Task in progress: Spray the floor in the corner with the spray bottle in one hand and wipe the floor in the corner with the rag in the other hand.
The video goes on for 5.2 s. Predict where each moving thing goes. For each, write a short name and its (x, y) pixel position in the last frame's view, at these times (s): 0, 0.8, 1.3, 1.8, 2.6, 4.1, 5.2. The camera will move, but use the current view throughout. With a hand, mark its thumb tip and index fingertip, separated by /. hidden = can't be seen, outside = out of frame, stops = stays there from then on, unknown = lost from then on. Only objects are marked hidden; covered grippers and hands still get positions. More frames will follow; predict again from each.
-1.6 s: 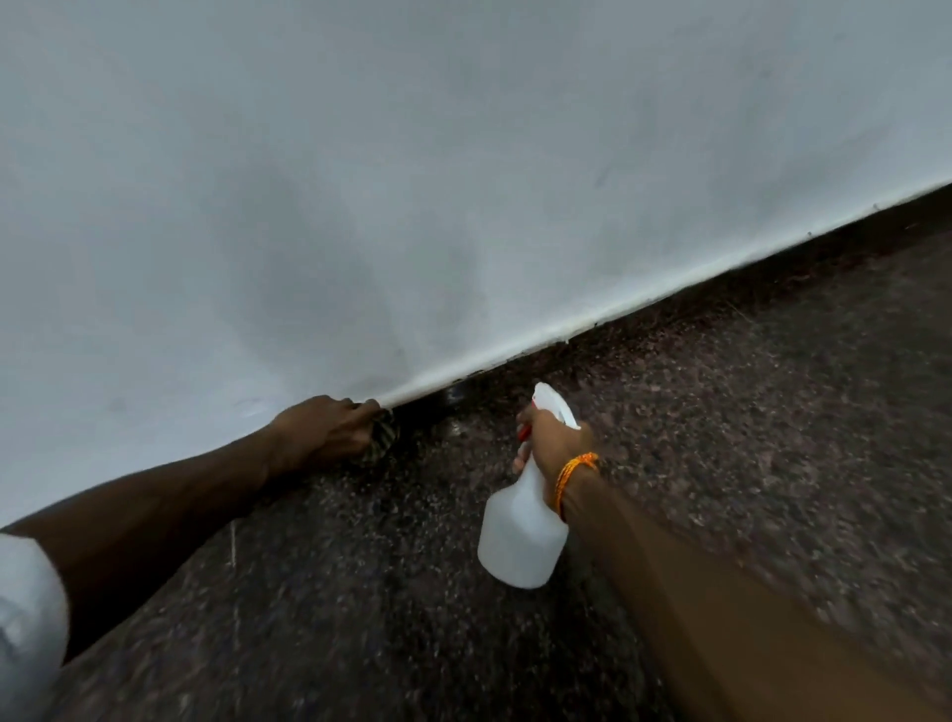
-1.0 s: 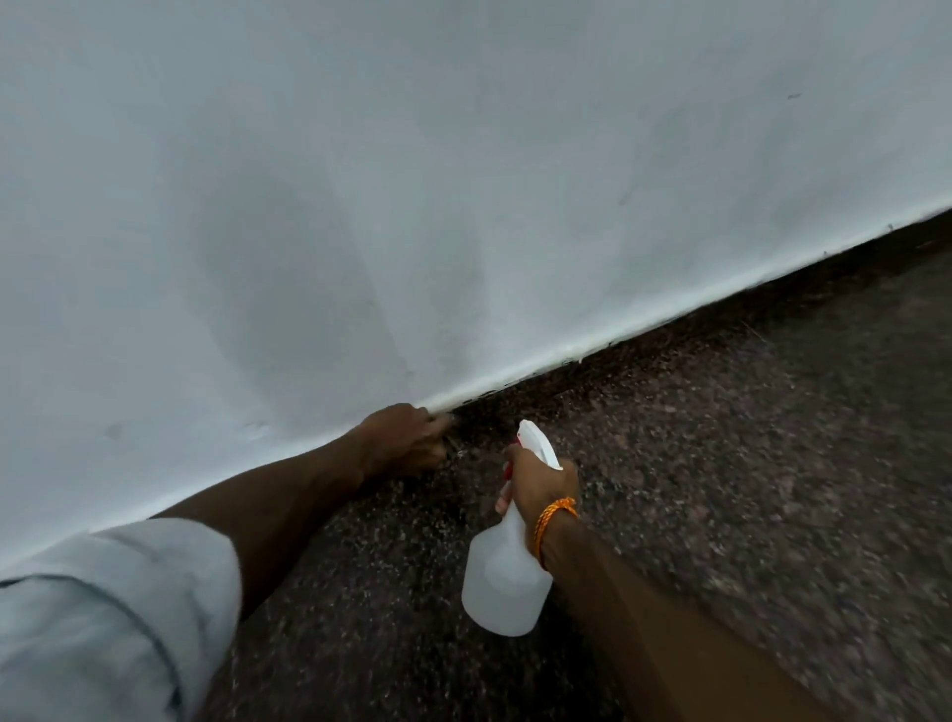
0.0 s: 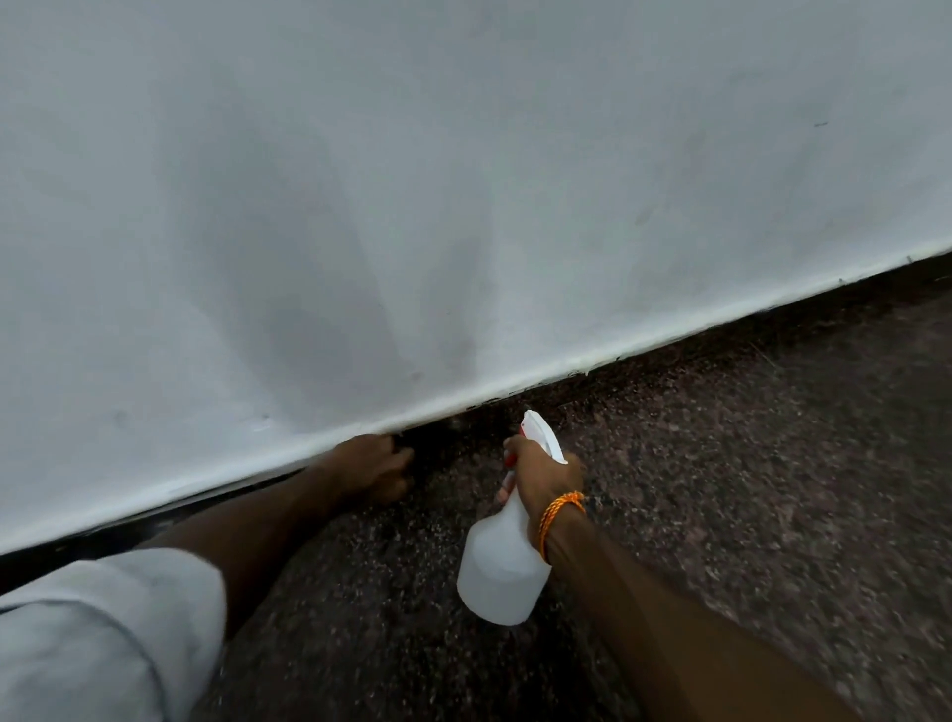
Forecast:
white spray bottle: (507, 543) (386, 619) (444, 597) (358, 605) (227, 677) (258, 652) (205, 659)
dark green checked rag: (408, 470) (343, 483) (436, 463) (387, 465) (108, 551) (265, 506) (188, 527)
left hand: (397, 490)/(381, 468) (306, 497)/(305, 489) (402, 471)/(386, 473) (354, 475)/(343, 477) (64, 580)/(67, 578) (234, 533)/(229, 515) (135, 564)/(129, 569)
right hand: (508, 447)/(504, 452) (382, 504)/(388, 513) (467, 493)/(468, 504) (375, 500)/(380, 495) (258, 540)/(247, 555) (285, 537)/(277, 555) (218, 543)/(220, 548)

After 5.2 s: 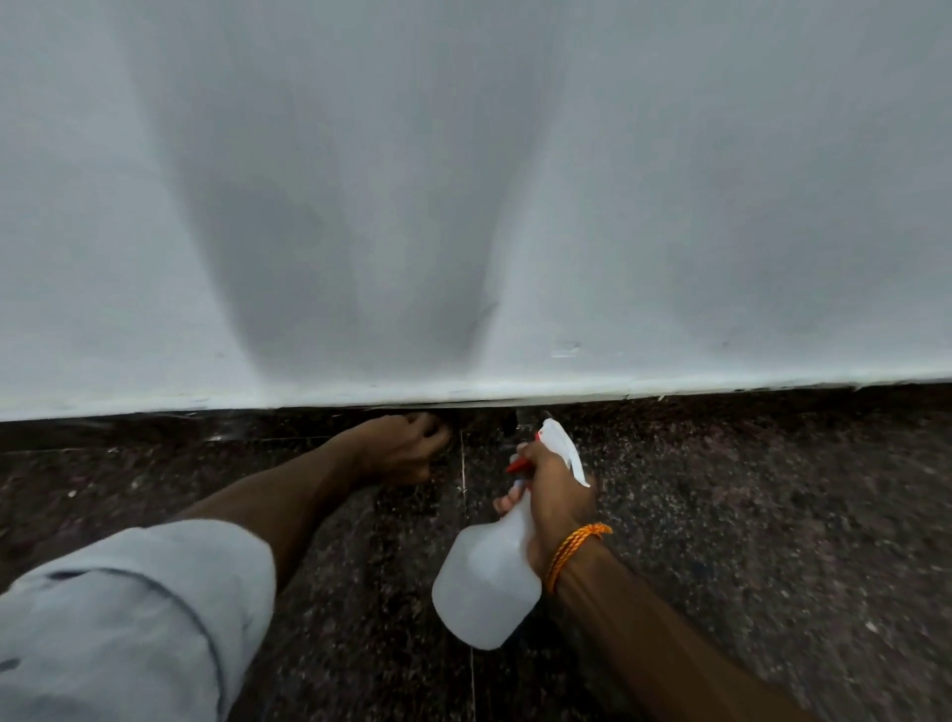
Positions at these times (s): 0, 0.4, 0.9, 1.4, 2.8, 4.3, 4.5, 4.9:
white spray bottle: (497, 560) (458, 568) (500, 524) (478, 499) (397, 512) (320, 491) (315, 487) (319, 481)
dark green checked rag: (440, 432) (355, 433) (299, 473) (304, 437) (236, 466) (164, 439) (103, 438) (199, 434)
left hand: (392, 452)/(389, 454) (396, 443)/(341, 439) (284, 460)/(256, 464) (344, 432)/(320, 447) (241, 456)/(226, 475) (172, 441)/(161, 452) (123, 441)/(108, 456) (215, 462)/(212, 461)
right hand: (512, 456)/(509, 461) (454, 457)/(453, 472) (404, 447)/(427, 471) (385, 451)/(407, 460) (317, 458)/(336, 466) (244, 450)/(261, 456) (249, 444)/(259, 450) (259, 433)/(272, 442)

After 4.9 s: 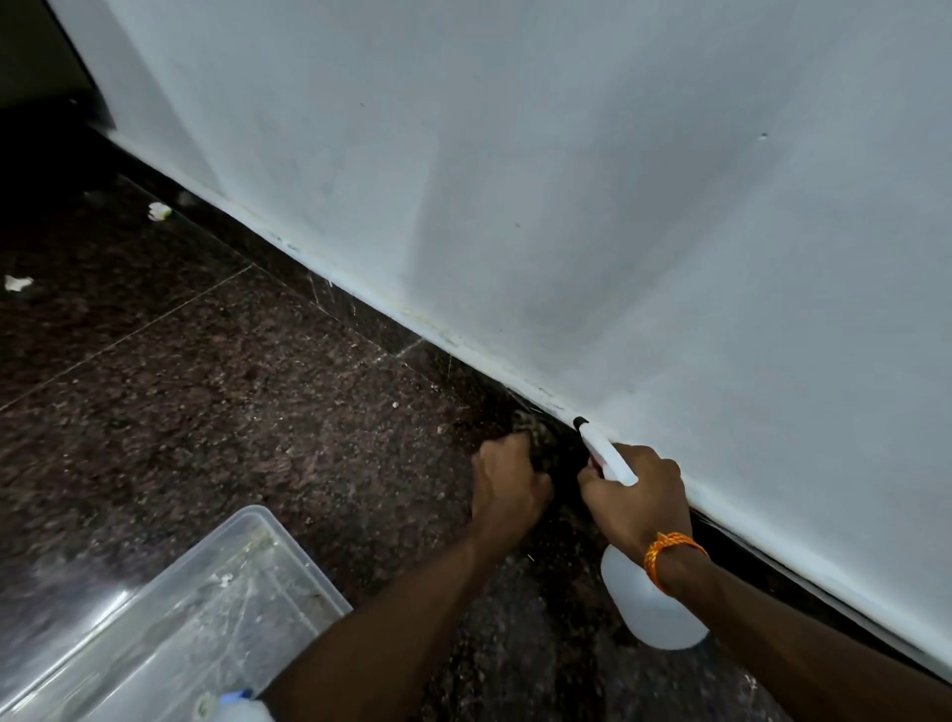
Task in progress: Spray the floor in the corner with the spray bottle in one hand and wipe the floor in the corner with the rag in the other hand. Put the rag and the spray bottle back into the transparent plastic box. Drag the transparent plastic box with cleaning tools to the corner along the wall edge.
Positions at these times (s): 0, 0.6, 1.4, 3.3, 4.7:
white spray bottle: (646, 576) (602, 514) (185, 643) (249, 474) hidden
dark green checked rag: (533, 435) (495, 452) outside outside hidden
transparent plastic box: (201, 640) (201, 640) (201, 640) (47, 717) hidden
left hand: (533, 470)/(528, 466) (478, 489)/(474, 467) outside unknown
right hand: (597, 477)/(613, 498) (540, 417)/(560, 415) (46, 569)/(137, 530) (400, 491)/(436, 455) unknown

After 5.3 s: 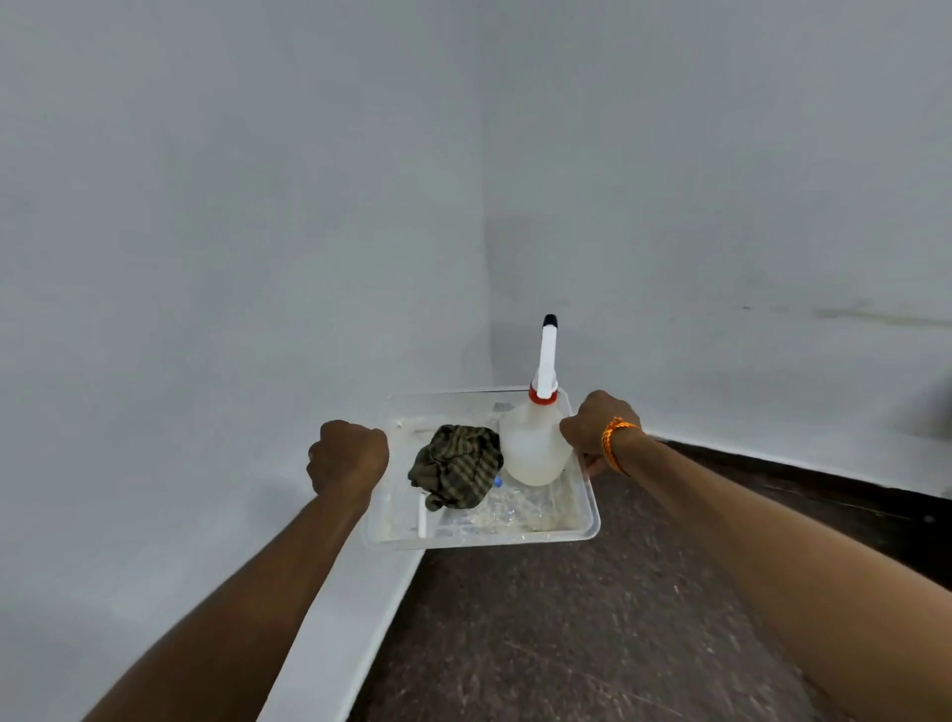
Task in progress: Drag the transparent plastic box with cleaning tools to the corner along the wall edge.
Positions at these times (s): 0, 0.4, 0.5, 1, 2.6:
white spray bottle: (537, 427) (573, 352) (582, 342) (593, 316) (543, 447)
dark green checked rag: (457, 464) (513, 368) (524, 354) (549, 325) (520, 448)
transparent plastic box: (482, 469) (529, 374) (540, 360) (561, 327) (525, 448)
left hand: (363, 453)/(369, 454) (453, 348)/(457, 350) (468, 334)/(471, 335) (508, 314)/(512, 315) (508, 439)/(505, 442)
right hand: (569, 427)/(575, 434) (595, 359)/(601, 362) (605, 347)/(610, 352) (609, 324)/(615, 324) (551, 452)/(557, 455)

